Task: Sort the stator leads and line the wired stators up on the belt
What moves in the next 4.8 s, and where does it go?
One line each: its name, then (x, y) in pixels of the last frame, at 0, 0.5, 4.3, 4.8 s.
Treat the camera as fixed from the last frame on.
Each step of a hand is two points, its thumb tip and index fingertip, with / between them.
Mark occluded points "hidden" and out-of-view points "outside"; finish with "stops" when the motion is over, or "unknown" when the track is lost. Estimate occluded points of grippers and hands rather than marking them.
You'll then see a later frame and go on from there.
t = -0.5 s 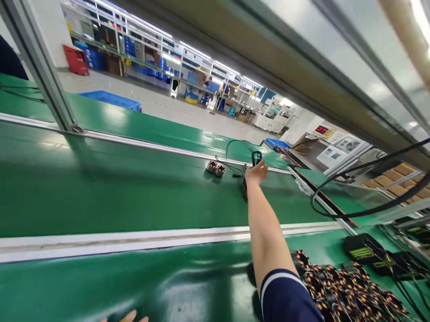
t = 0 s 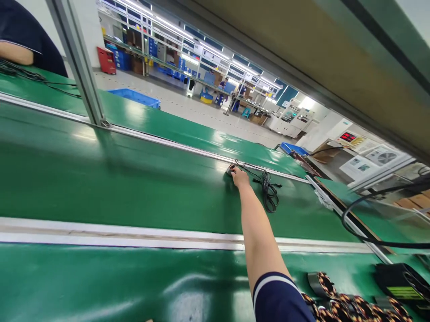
pair of copper-wound stators with black cables: (231, 170) (213, 263) outside hidden
right hand: (229, 173)/(233, 170) (220, 268)/(214, 257) (248, 261)/(230, 241) (277, 312)/(247, 272)

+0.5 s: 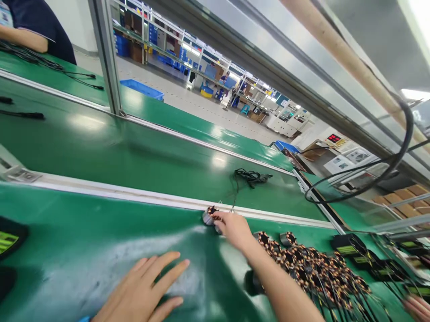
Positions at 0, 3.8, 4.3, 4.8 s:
pair of copper-wound stators with black cables: (213, 218) (27, 320) outside (120, 299)
left hand: (182, 294)/(188, 262) outside outside outside
right hand: (218, 221)/(213, 215) (237, 220)/(225, 208) (255, 248)/(236, 227) (276, 219)/(271, 211)

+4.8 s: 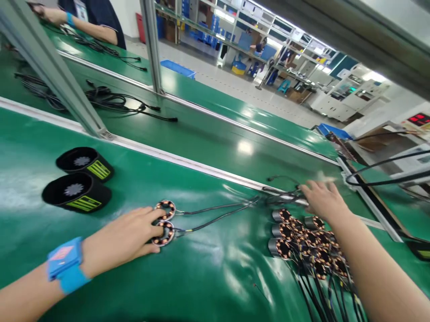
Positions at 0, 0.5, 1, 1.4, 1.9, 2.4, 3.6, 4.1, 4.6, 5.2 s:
left hand: (154, 247)/(158, 241) (169, 218)/(168, 220) (168, 219)/(169, 221) (166, 220)/(168, 221) (167, 219)/(169, 221) (167, 220)/(169, 222) (182, 211)/(183, 212) (175, 220)/(172, 216) (181, 208)/(181, 210) (177, 218)/(177, 218)
right hand: (300, 196)/(295, 189) (182, 203)/(188, 218) (193, 203)/(190, 208) (191, 211)/(190, 214) (188, 209)/(191, 218) (185, 210)/(188, 218) (199, 216)/(197, 204) (189, 217)/(193, 206) (185, 216)/(192, 206) (194, 228)/(193, 210)

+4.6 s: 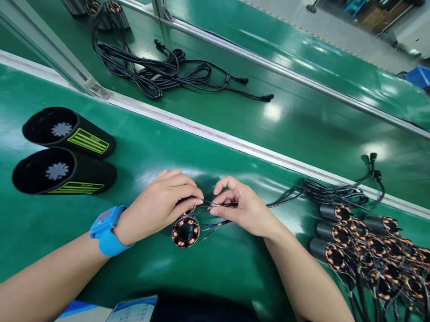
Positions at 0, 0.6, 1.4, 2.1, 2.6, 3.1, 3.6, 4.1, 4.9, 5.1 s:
pair of copper-wound stators with black cables: (186, 224) (187, 223) (190, 222) (186, 218) (186, 210) (187, 208) (184, 214) (186, 215) (189, 216) (180, 222)
left hand: (201, 199)/(201, 200) (196, 217)/(197, 215) (200, 226)/(204, 229) (178, 226)/(182, 217) (180, 234)/(183, 228) (183, 240)/(198, 235) (180, 222)/(195, 218) (188, 205)/(204, 209) (205, 211)/(202, 210) (189, 193)/(184, 182)
right hand: (208, 213)/(215, 195) (219, 229)/(218, 202) (217, 239)/(214, 207) (219, 225)/(210, 204) (223, 190)/(224, 199) (208, 221)/(208, 228) (218, 198)/(214, 206) (216, 197)/(212, 197) (221, 209)/(215, 187) (232, 186)/(232, 170)

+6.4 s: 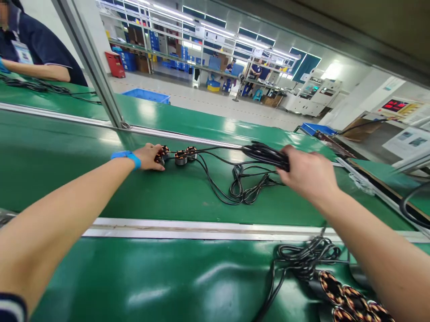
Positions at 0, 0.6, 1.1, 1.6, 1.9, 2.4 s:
pair of copper-wound stators with black cables: (161, 156) (164, 241) (148, 304) (146, 316) outside outside
pair of copper-wound stators with black cables: (185, 156) (185, 156) (185, 156) (169, 191) (101, 290) outside
left hand: (165, 169)/(162, 150) (160, 264)/(163, 238) outside/(162, 296) outside outside (141, 295)/(148, 277)
right hand: (277, 167)/(281, 157) (306, 224)/(303, 212) (207, 172)/(207, 160) (192, 182)/(197, 179) (145, 276)/(146, 262) (274, 198)/(259, 187)

